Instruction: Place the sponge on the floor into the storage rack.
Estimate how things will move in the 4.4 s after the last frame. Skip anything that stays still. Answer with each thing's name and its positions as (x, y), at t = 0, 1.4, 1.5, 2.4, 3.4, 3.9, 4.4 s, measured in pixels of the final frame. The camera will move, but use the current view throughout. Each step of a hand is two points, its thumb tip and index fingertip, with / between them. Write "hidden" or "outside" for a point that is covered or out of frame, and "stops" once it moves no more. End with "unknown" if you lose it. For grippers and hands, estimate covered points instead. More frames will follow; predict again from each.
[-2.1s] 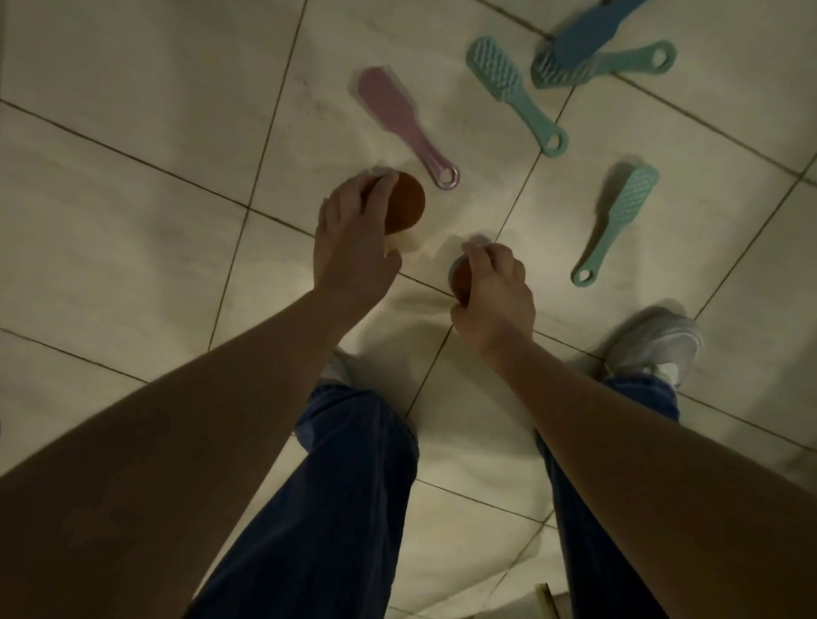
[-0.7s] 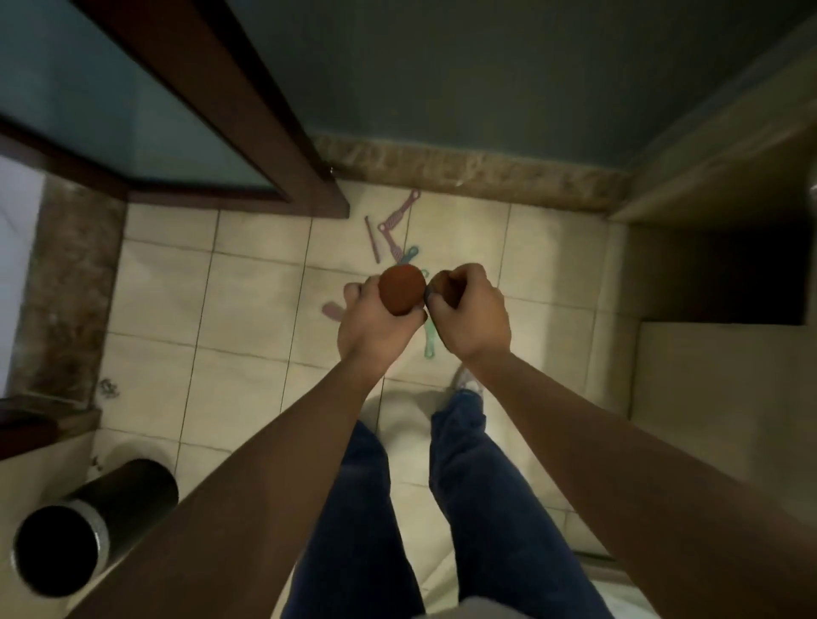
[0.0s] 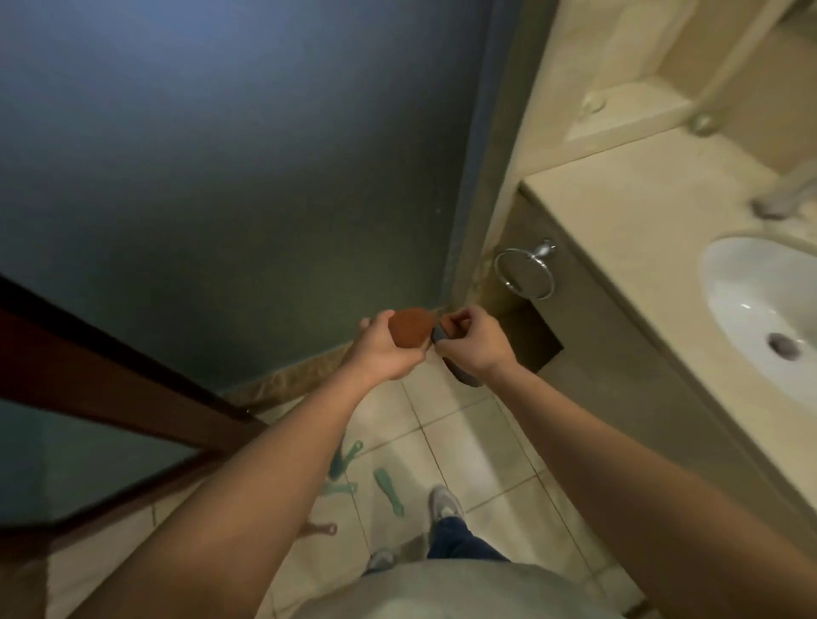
peach sponge with brown top: (408, 328) outside outside outside outside outside outside
blue sponge with brown top: (454, 340) outside outside hidden hidden hidden hidden
left hand: (433, 345)/(400, 316) outside outside unknown
right hand: (430, 341)/(448, 322) outside outside unknown

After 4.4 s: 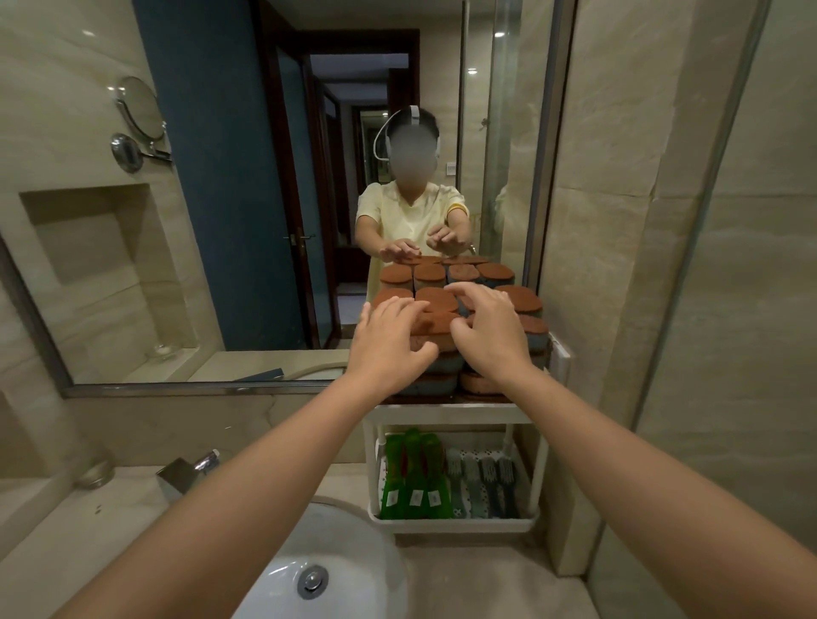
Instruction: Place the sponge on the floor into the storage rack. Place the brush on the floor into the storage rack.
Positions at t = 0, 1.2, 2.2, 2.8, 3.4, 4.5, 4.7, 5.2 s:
left hand: (431, 340)/(428, 300) outside unknown
right hand: (458, 317)/(444, 286) outside unknown

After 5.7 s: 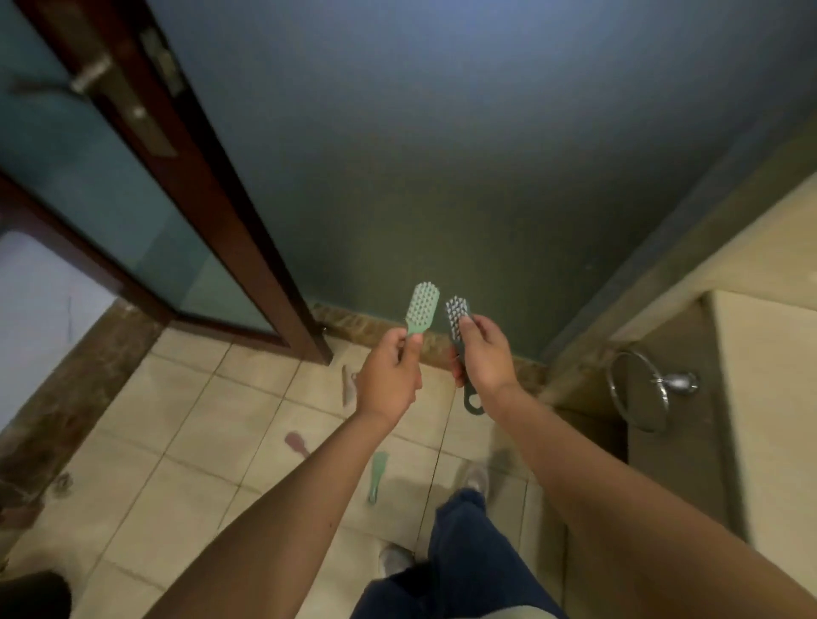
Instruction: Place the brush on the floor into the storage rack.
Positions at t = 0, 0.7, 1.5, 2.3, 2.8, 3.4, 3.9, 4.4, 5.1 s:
mint green brush: (416, 329) (778, 250) outside hidden hidden hidden hidden hidden hidden
dark blue brush: (462, 345) (816, 290) outside hidden hidden hidden hidden hidden hidden
left hand: (417, 333)/(420, 347) (747, 260)/(744, 280) outside outside unknown
right hand: (466, 319)/(454, 326) outside/(788, 280) outside unknown

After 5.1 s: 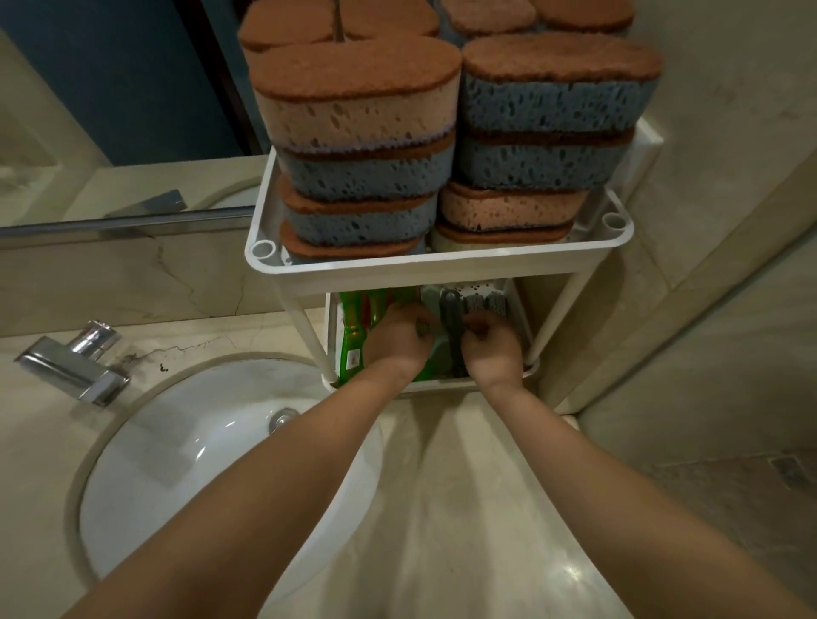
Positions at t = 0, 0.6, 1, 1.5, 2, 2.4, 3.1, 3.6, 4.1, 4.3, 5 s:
left hand: (429, 323)/(436, 323) (228, 463)/(234, 452) outside outside unknown
right hand: (467, 332)/(459, 322) (274, 435)/(262, 427) outside outside unknown

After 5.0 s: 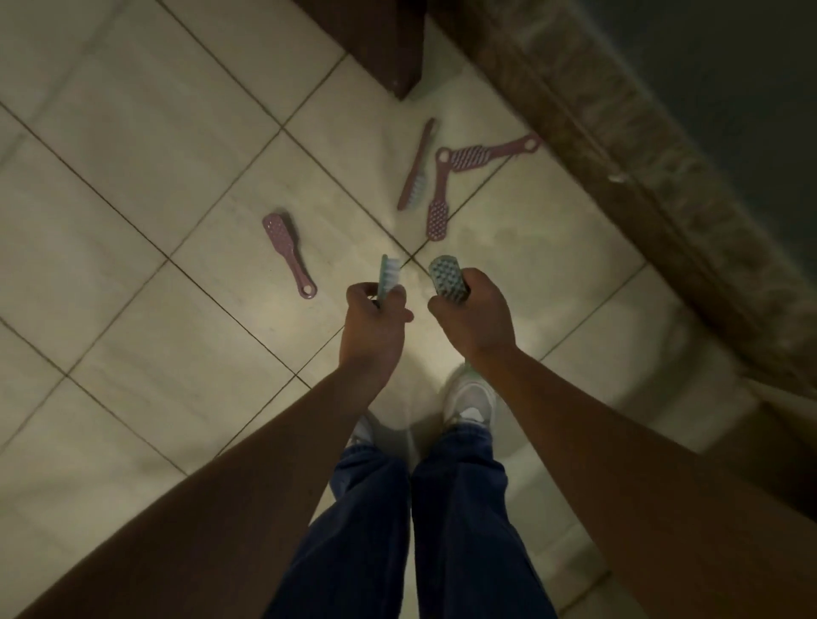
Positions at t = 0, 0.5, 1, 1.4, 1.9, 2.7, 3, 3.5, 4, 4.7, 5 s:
mint green brush: (387, 283) (638, 327) hidden hidden hidden hidden hidden hidden hidden hidden hidden
mint green brush: (451, 283) (734, 373) hidden hidden hidden hidden hidden hidden hidden hidden hidden
left hand: (396, 283)/(383, 285) (709, 315)/(754, 445) unknown
right hand: (432, 301)/(446, 296) outside unknown

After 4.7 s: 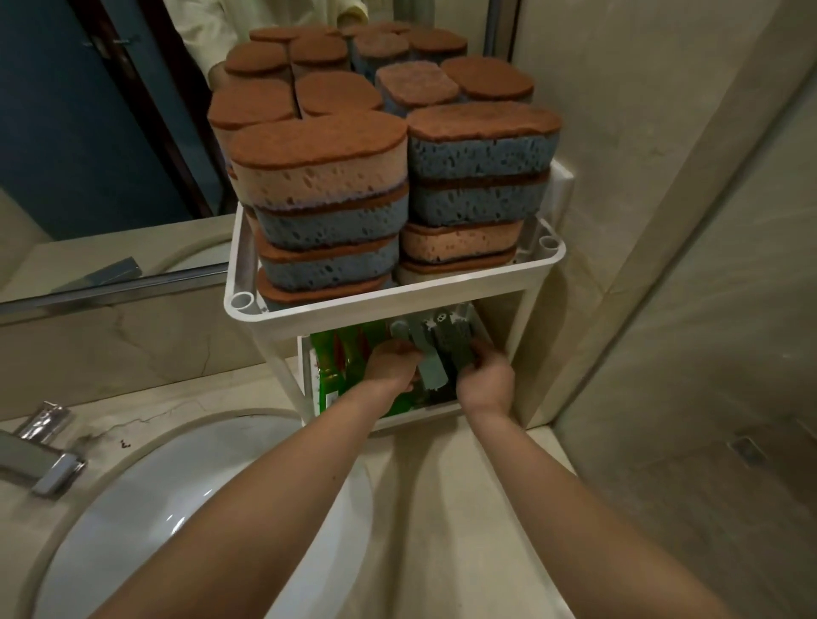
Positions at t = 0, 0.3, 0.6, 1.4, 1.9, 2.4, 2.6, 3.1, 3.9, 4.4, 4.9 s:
mint green brush: (426, 355) (428, 353) (434, 349) (482, 354) (478, 353) (476, 355) (473, 354) (473, 354) hidden hidden hidden
left hand: (420, 347)/(423, 350) (422, 346)/(424, 347) (425, 340)/(430, 346) (470, 358)/(471, 347) (465, 366)/(463, 354) (463, 366)/(464, 358) (466, 370)/(463, 360) (407, 399)/(411, 383) outside unknown
right hand: (469, 365)/(465, 341) (459, 369)/(453, 354) (465, 368)/(453, 355) (495, 388)/(495, 375) (500, 390)/(493, 374) (490, 397)/(482, 364) (493, 396)/(484, 367) (436, 410)/(425, 400) outside unknown

